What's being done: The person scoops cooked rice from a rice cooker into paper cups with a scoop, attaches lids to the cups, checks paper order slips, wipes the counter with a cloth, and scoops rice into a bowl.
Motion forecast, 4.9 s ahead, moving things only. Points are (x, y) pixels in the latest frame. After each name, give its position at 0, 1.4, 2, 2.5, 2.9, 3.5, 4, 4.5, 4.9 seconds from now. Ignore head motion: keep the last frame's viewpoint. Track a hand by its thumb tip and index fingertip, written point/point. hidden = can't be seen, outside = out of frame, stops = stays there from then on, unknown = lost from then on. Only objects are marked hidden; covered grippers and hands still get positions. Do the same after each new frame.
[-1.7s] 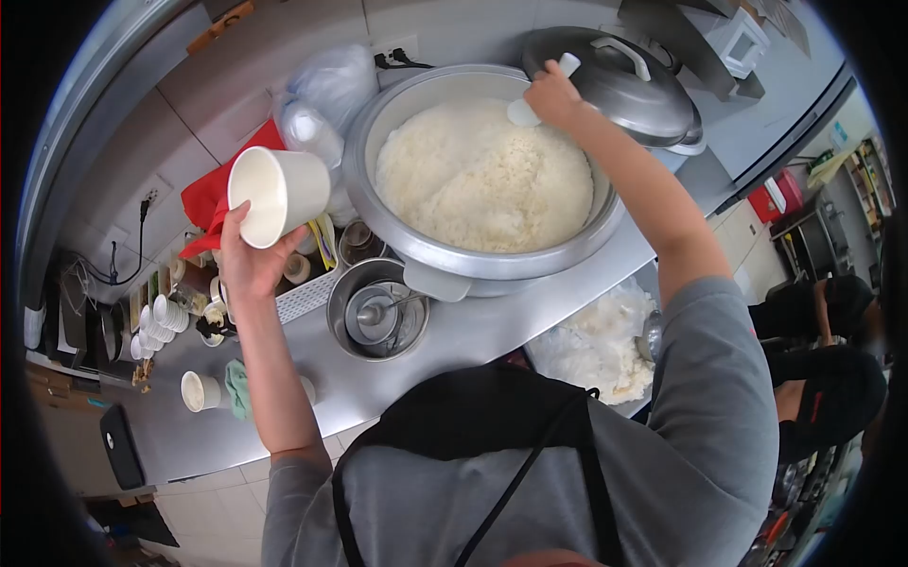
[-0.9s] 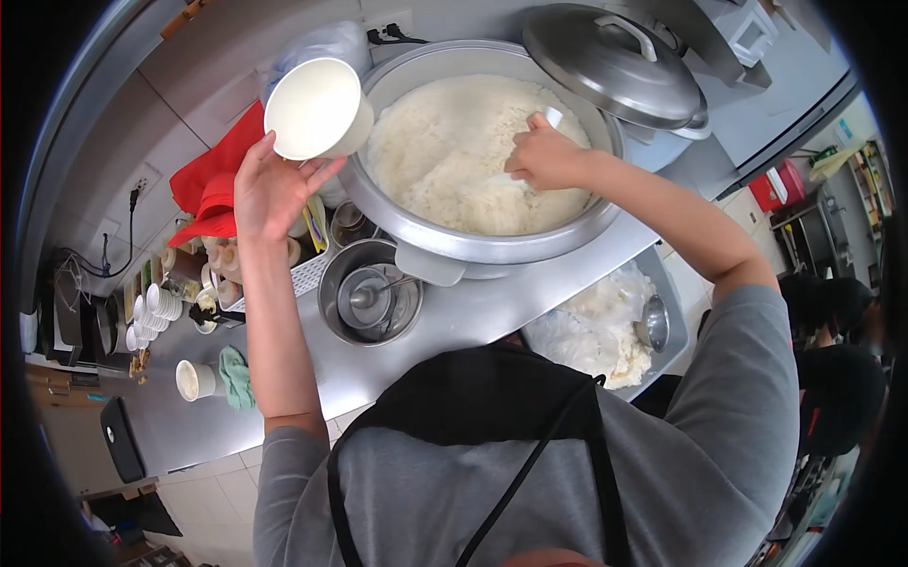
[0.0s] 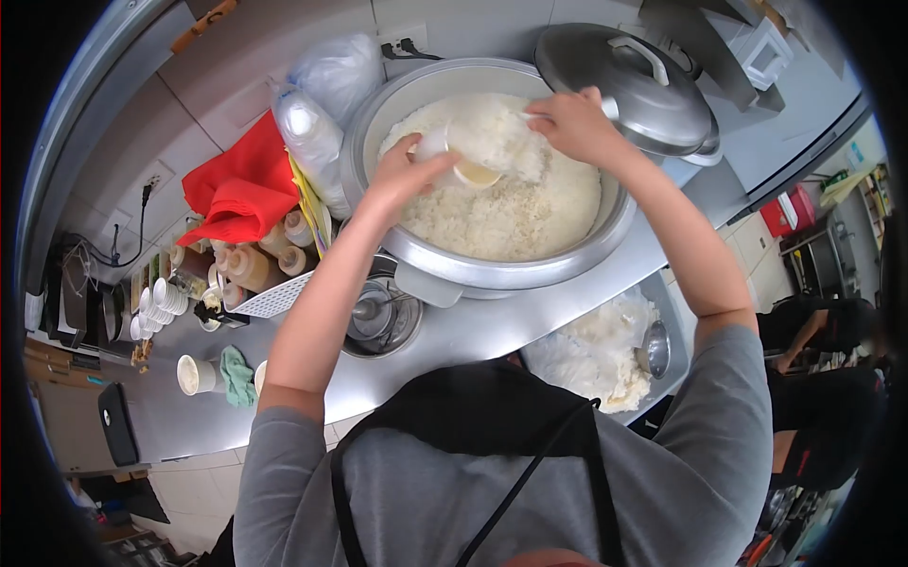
white paper cup: (461, 159) (390, 91) (387, 91) (390, 104) (474, 146) (465, 131) (444, 126) (400, 112) (396, 107)
white rice scoop: (539, 125) (459, 188) (467, 209) (515, 216) (537, 90) (519, 113) (523, 72) (475, 217) (503, 234)
left hand: (451, 155)/(415, 133) (353, 98)/(371, 104) (354, 99)/(372, 102) (355, 108)/(368, 113) (447, 134)/(444, 143) (436, 119)/(441, 127) (409, 125)/(418, 127) (363, 119)/(376, 121) (358, 114)/(372, 116)
right hand: (536, 126)/(528, 123) (461, 188)/(448, 181) (454, 215)/(442, 205) (516, 216)/(504, 201) (532, 100)/(531, 91) (534, 130)/(490, 110) (554, 82)/(527, 56) (483, 221)/(461, 202) (512, 240)/(491, 217)

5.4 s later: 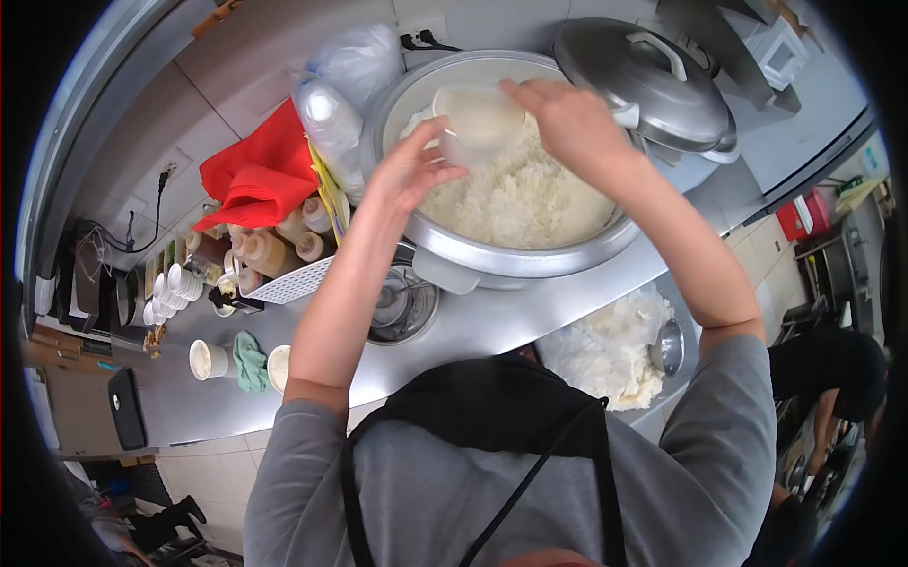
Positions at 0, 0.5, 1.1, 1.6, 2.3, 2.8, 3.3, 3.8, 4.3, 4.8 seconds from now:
white paper cup: (475, 125) (479, 129) (394, 122) (237, 215) (199, 376) (219, 415) (219, 403) (215, 430) (222, 437) (234, 425)
white rice scoop: (522, 105) (520, 114) (448, 107) (361, 138) (397, 299) stops
steel rice cooker lid: (643, 82) (643, 82) (643, 82) (643, 82) (643, 82) (627, 72) (532, 141) (503, 138) stops
left hand: (442, 117)/(450, 120) (441, 131)/(446, 130) (360, 145)/(375, 134) (212, 245)/(233, 221) (189, 407)/(200, 392) (212, 441)/(227, 435) (211, 429)/(224, 420) (204, 457)/(216, 446) (211, 465)/(224, 452) (220, 452)/(233, 441)
right hand: (552, 108)/(518, 83) (559, 140)/(522, 117) (474, 131)/(441, 101) (369, 158)/(349, 145) (469, 81)/(452, 56) (669, 48)/(671, 47) (586, 77)/(572, 48) (551, 84)/(544, 57) (252, 392)/(239, 380) (287, 390)/(281, 390)

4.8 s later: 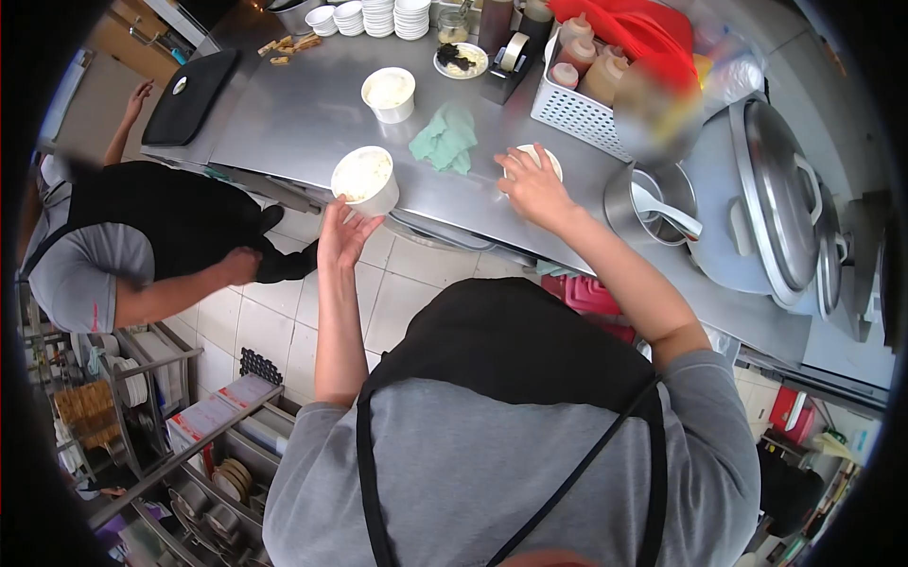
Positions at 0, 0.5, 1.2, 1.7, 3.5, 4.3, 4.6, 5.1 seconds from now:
white paper cup: (365, 180) (363, 182) (346, 186) (397, 149) (420, 135) stops
green cloth: (444, 137) (444, 137) (444, 137) (485, 222) (592, 205) stops
left hand: (341, 197)/(354, 196) (340, 198)/(355, 197) (322, 204)/(338, 205) (368, 158)/(379, 158) unknown
right hand: (518, 191)/(511, 186) (542, 164)/(538, 159) (493, 134)/(479, 118) (495, 236)/(484, 228) unknown

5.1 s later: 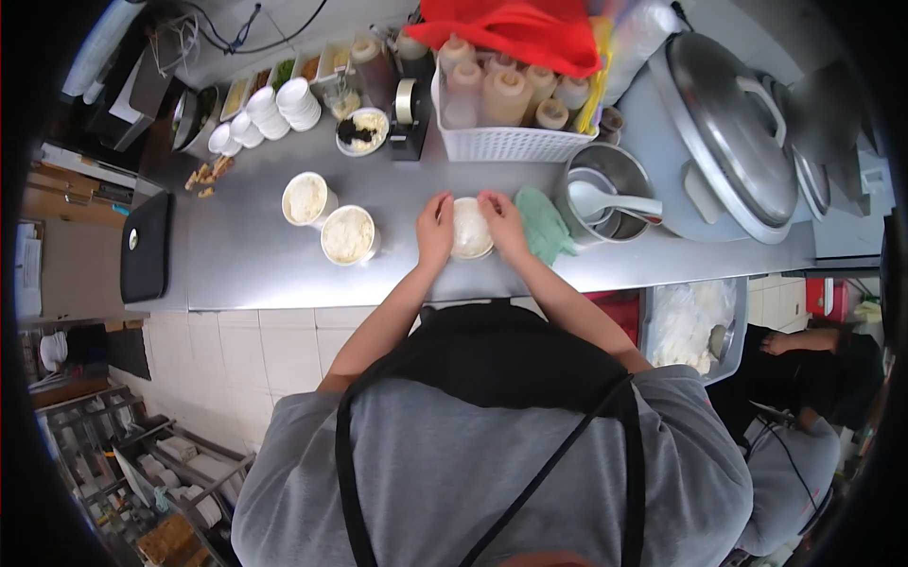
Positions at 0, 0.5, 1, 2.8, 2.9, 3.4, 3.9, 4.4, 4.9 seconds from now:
clear plastic cup lid: (470, 227) (452, 214) stops
clear plastic cup lid: hidden hidden hidden hidden hidden (362, 170) (343, 236) (355, 232) (352, 235)
left hand: (448, 201)/(447, 196) (414, 164)/(401, 148) (343, 192)/(348, 192) unknown

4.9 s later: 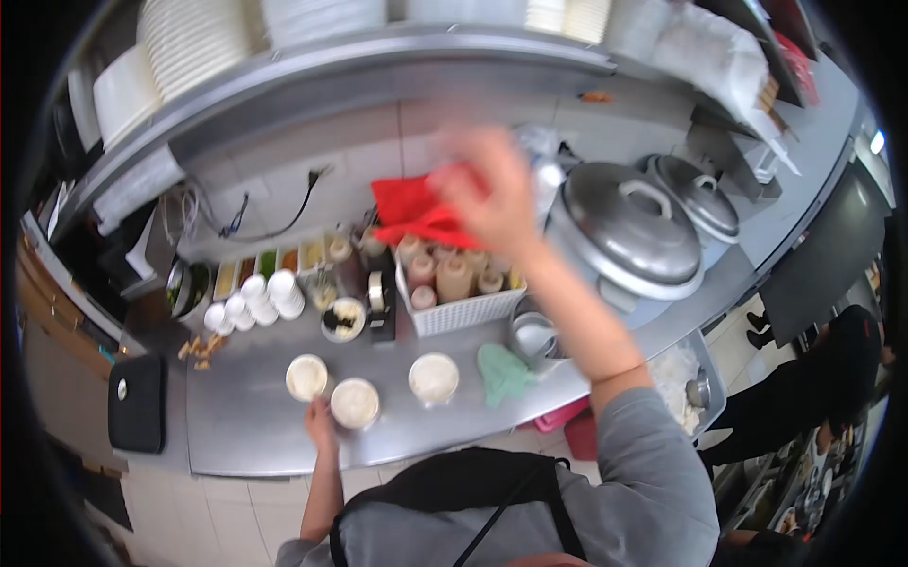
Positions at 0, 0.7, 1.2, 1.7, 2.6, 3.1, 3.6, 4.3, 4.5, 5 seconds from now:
white paper cup: (308, 378) (308, 378) (308, 378) (308, 378) (308, 378) (308, 378) (283, 367) stops
clear plastic cup lid: hidden hidden hidden hidden (299, 379) (284, 372) (275, 364) stops
left hand: (314, 398)/(324, 400) (255, 416)/(267, 415) (255, 407)/(267, 405) (260, 412)/(270, 407) (279, 378)/(285, 372) (268, 362)/(274, 364) (257, 355)/(270, 362) (265, 351)/(265, 348) (275, 335)/(267, 329) (372, 320)/(381, 325)
right hand: (442, 174)/(449, 143) outside outside outside (312, 358)/(311, 352) (285, 353)/(291, 351) (271, 344)/(282, 343) (279, 342)/(291, 340) (340, 305)/(351, 301) (385, 390)/(385, 389)

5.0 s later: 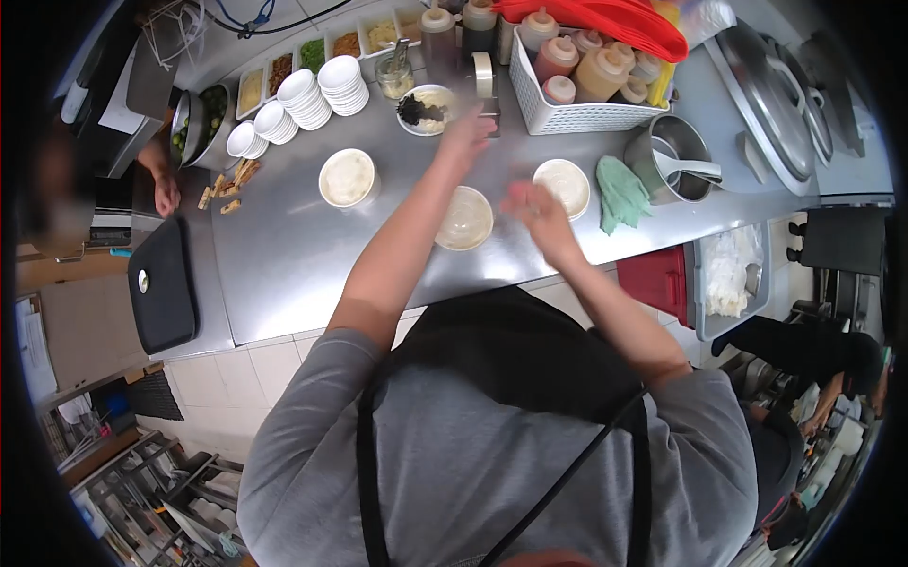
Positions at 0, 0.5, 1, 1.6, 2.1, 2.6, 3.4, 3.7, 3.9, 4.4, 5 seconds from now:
red fabric bag: (603, 20) (603, 20) (603, 20) (603, 20) (603, 20) (603, 20) outside outside outside outside outside
red sauce squeeze bottle: (556, 57) (556, 57) (556, 57) (556, 57) (556, 57) (556, 57) (556, 57) (556, 57) (556, 57) (603, 22) (563, 3)
left hand: (482, 110)/(486, 117) (429, 162)/(427, 162) (431, 197)/(432, 196) (479, 105)/(490, 117) (546, 126)/(544, 125) (542, 166)/(534, 162) outside outside outside outside outside
right hand: (512, 205)/(509, 203) (489, 269)/(497, 270) (485, 228)/(482, 211) (505, 185)/(502, 187) (564, 248)/(574, 255) (561, 221)/(579, 199) (634, 43)/(635, 37) (620, 12)/(618, 1) (567, 50)/(556, 39) (619, 10)/outside (558, 6)/outside

